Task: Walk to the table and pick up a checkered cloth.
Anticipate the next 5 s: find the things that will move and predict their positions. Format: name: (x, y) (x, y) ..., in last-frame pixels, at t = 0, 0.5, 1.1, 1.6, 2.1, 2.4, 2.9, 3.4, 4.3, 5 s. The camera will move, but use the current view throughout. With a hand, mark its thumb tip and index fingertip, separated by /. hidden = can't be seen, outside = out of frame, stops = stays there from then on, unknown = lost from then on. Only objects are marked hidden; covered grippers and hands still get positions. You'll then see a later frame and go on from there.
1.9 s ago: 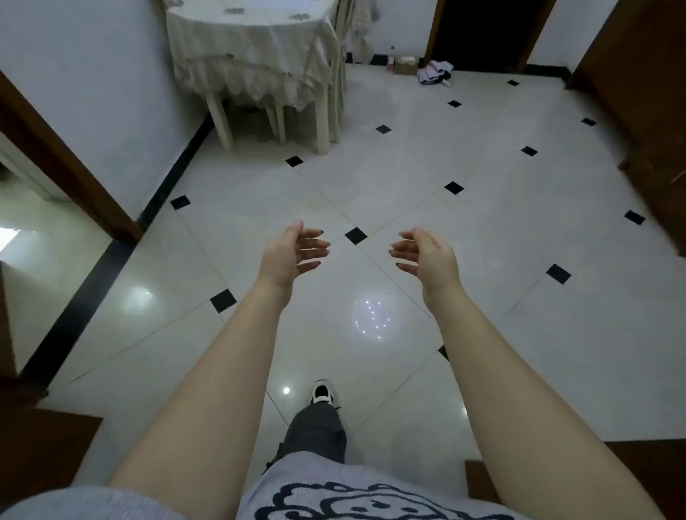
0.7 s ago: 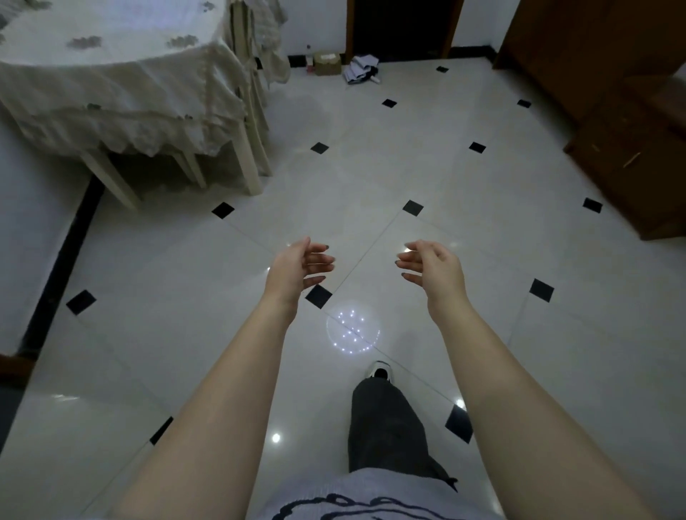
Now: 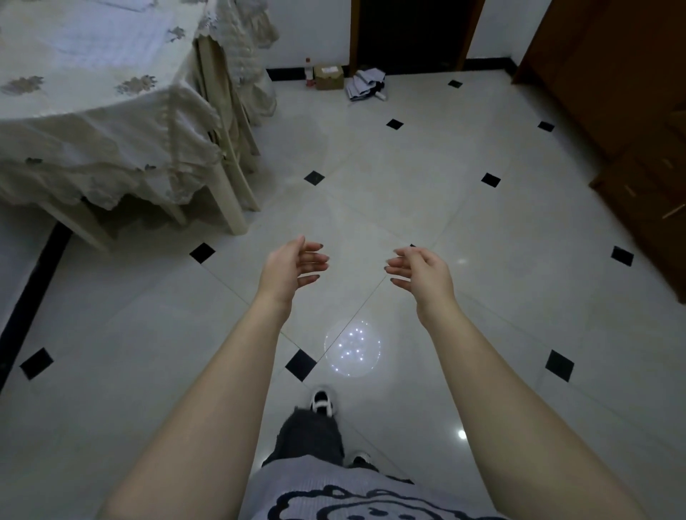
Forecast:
left hand: (302, 238)/(322, 250) (303, 119)/(318, 130) (320, 59)/(331, 69) (333, 15)/(343, 22) (328, 4)/(336, 9) outside outside outside outside outside
right hand: (405, 254)/(395, 254) (382, 136)/(374, 134) (389, 72)/(383, 70) (396, 29)/(390, 27) (383, 11)/(378, 10) outside outside outside outside outside

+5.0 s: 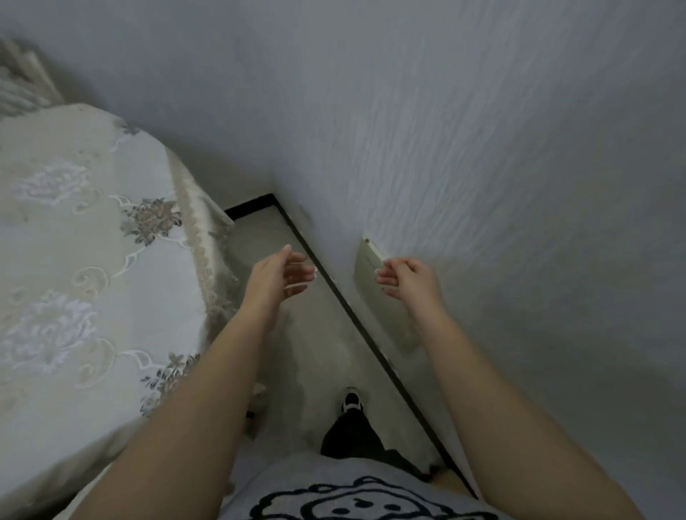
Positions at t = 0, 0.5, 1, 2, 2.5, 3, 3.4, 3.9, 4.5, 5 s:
white checkered cloth: outside outside outside outside outside outside outside outside outside (2, 258)
left hand: (288, 248)/(308, 262) (244, 182)/(264, 188) (188, 149)/(207, 151) outside outside/(1, 185) outside (2, 231)/outside (30, 224)/(2, 235) (85, 201)/(76, 206) (71, 193)/(51, 197)
right hand: (392, 264)/(383, 266) (333, 181)/(325, 184) (269, 144)/(263, 146) (33, 120)/(32, 129) outside outside (14, 223)/outside (29, 208)/outside (79, 196)/(79, 196) (50, 185)/(53, 188)

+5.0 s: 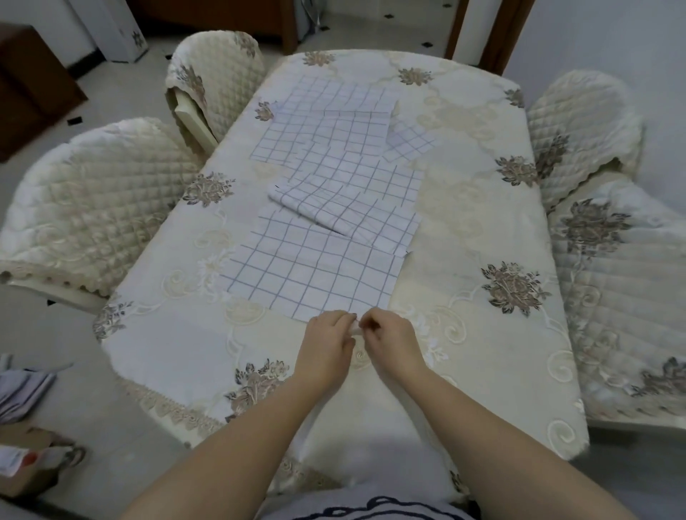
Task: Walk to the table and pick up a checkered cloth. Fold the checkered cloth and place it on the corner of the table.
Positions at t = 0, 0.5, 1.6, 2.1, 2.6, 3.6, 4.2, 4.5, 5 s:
white checkered cloth: (313, 268) (315, 262) (381, 185) (397, 82) (398, 59) (392, 218) (379, 298) (373, 300) (364, 285)
left hand: (348, 339)/(354, 321) (358, 298)/(359, 297) (279, 162)/(276, 163) outside outside (275, 199)/(286, 199) (272, 277)/(282, 277) (279, 270)/(284, 273) (295, 246)/(286, 257)
right hand: (367, 326)/(360, 327) (380, 295)/(373, 292) (490, 128)/(498, 121) outside outside (527, 206)/(534, 210) (518, 297)/(508, 291) (483, 283)/(483, 280) (437, 246)/(438, 247)

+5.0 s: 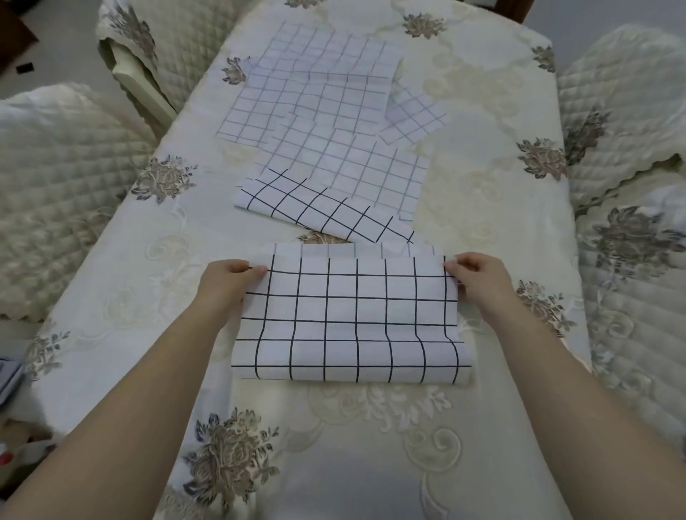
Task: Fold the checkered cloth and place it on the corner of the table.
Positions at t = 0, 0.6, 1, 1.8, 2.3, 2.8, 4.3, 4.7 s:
white checkered cloth: (354, 316) (355, 311) (355, 313) (355, 313) (356, 336) (389, 325) (506, 321) (505, 316)
left hand: (268, 265)/(258, 274) (266, 248)/(255, 248) (305, 253)/(296, 226) (267, 269)/(257, 270) (267, 317)/(266, 324) (293, 316)/(295, 316) (499, 394)/(505, 409) (496, 390)/(501, 412)
right hand: (445, 263)/(445, 266) (438, 249)/(447, 247) (412, 261)/(424, 237) (438, 271)/(446, 268) (438, 313)/(443, 321) (493, 298)/(511, 320) (505, 223)/(508, 221) (500, 219)/(502, 217)

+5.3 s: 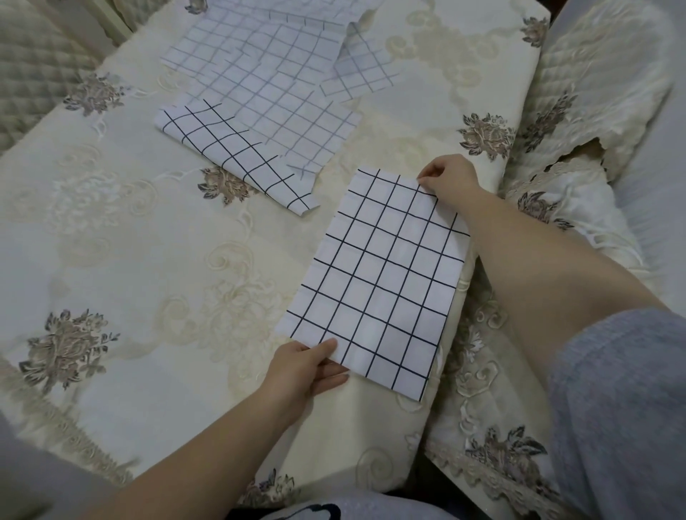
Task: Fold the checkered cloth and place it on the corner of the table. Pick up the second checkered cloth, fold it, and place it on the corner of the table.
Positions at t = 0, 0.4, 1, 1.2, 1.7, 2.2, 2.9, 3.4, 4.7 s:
left hand: (338, 342)/(336, 360) (285, 317)/(291, 338) (313, 265)/(307, 255) (314, 271)/(315, 267) (310, 277)/(314, 271) (271, 256)/(278, 258) outside outside (77, 226)/(96, 230)
right hand: (421, 180)/(420, 180) (447, 194)/(446, 186) (446, 309)/(462, 298) (445, 321)/(456, 315) (444, 335)/(450, 341) (377, 287)/(376, 289) (102, 348)/(97, 356) (19, 388)/(12, 396) (171, 271)/(163, 265)

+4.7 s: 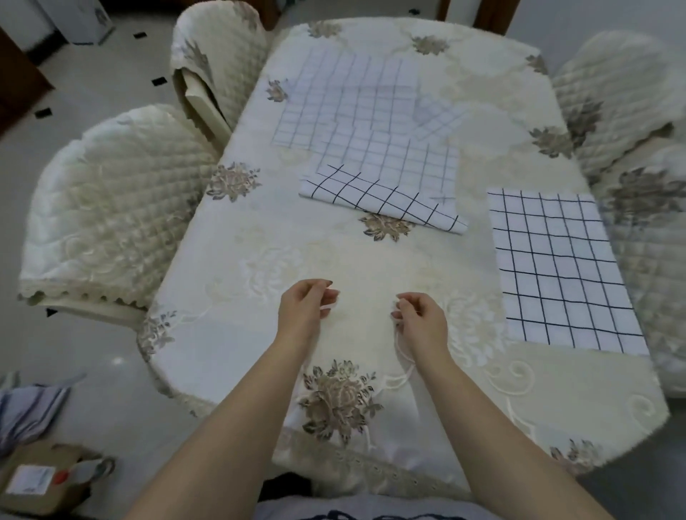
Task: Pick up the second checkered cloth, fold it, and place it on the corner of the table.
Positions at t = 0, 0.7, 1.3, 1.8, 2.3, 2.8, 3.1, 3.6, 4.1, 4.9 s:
white checkered cloth: (386, 180) (386, 180) (379, 171) (380, 172) (379, 183) (361, 195) (356, 221) (350, 254) (343, 280) (355, 265)
left hand: (321, 285)/(331, 285) (346, 209)/(351, 211) (384, 202)/(390, 168) (386, 202)/(385, 187) (329, 201)/(321, 198) (282, 233)/(278, 232) (269, 261)/(268, 262) (254, 292)/(252, 296) (243, 296)/(249, 292) (290, 218)/(278, 230)
right hand: (402, 302)/(397, 298) (426, 241)/(423, 235) (423, 216)/(439, 197) (429, 215)/(436, 211) (441, 236)/(451, 232) (438, 261)/(445, 261) (443, 300)/(447, 299) (449, 340)/(453, 341) (440, 350)/(443, 352) (441, 244)/(451, 260)

